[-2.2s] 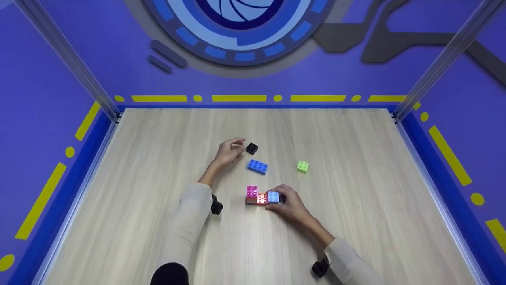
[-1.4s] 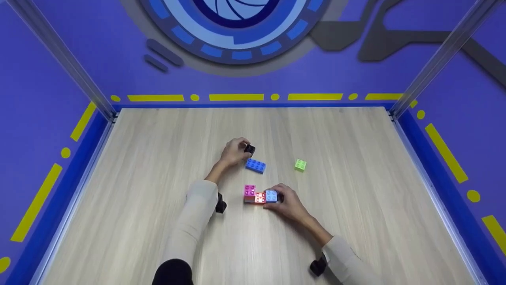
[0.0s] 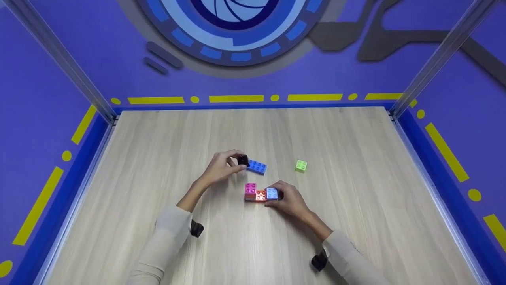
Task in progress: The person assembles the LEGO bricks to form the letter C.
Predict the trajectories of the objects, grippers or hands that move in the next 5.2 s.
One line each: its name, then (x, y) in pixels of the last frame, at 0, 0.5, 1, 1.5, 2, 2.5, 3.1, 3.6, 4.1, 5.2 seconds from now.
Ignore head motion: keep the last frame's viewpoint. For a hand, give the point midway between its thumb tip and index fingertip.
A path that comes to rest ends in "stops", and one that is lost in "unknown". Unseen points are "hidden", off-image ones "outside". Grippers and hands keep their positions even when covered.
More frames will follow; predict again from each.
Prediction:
black LEGO brick: (243, 160) (248, 168) (251, 177) (250, 178) (251, 178) (251, 178) (252, 179) (247, 179) (251, 178) (252, 179)
left hand: (248, 164) (253, 173) (257, 182) (256, 182) (257, 182) (257, 183) (257, 183) (254, 184) (257, 183) (254, 188)
right hand: (268, 200) (269, 192) (270, 193) (269, 193) (269, 193) (268, 193) (269, 193) (269, 193) (269, 193) (282, 176)

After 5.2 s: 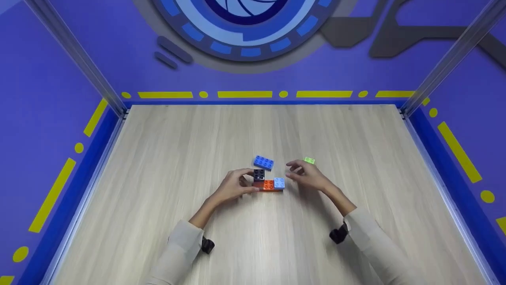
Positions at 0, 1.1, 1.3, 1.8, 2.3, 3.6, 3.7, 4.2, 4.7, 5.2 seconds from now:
long blue LEGO brick: (264, 163) (263, 162) (265, 162) (274, 161) (281, 164) (284, 167) (283, 168) (277, 173) (274, 172) (271, 172)
right hand: (290, 172) (266, 166) (267, 167) (276, 166) (282, 167) (284, 171) (284, 171) (278, 177) (274, 176) (271, 176)

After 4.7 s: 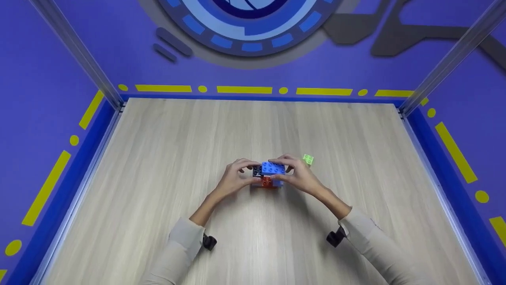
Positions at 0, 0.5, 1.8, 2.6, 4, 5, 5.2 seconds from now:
right hand: (273, 172) (271, 173) (270, 173) (293, 159) (307, 164) (304, 166) (302, 167)

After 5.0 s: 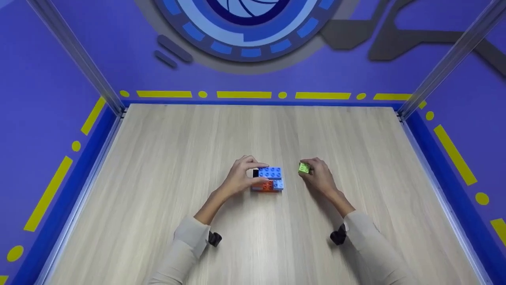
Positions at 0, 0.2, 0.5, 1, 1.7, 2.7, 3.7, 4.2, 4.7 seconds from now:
lime green LEGO brick: (304, 168) (302, 168) (298, 169) (288, 176) (283, 176) (284, 176) (284, 176) (284, 176) (282, 172)
right hand: (303, 170) (302, 171) (298, 173) (287, 180) (283, 180) (283, 180) (284, 179) (290, 187) (283, 192)

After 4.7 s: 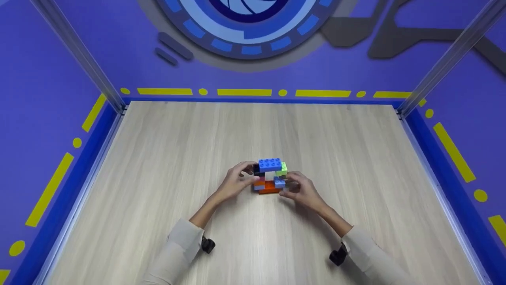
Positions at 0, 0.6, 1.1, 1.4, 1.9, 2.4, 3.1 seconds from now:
black LEGO brick: (258, 169) (257, 168) (257, 169) (258, 170) (257, 172) (259, 164) (259, 147)
long blue LEGO brick: (270, 165) (268, 162) (268, 164) (268, 165) (267, 167) (268, 159) (267, 144)
lime green LEGO brick: (282, 169) (279, 168) (278, 169) (278, 170) (277, 173) (278, 165) (277, 149)
orange, pink and light blue LEGO assembly: (268, 187) (268, 191) (267, 191) (267, 192) (267, 193) (267, 184) (267, 166)
left hand: (261, 174) (260, 171) (260, 181) (260, 182) (260, 183) (259, 175) (258, 159)
right hand: (283, 189) (279, 193) (279, 194) (279, 194) (279, 195) (280, 187) (280, 168)

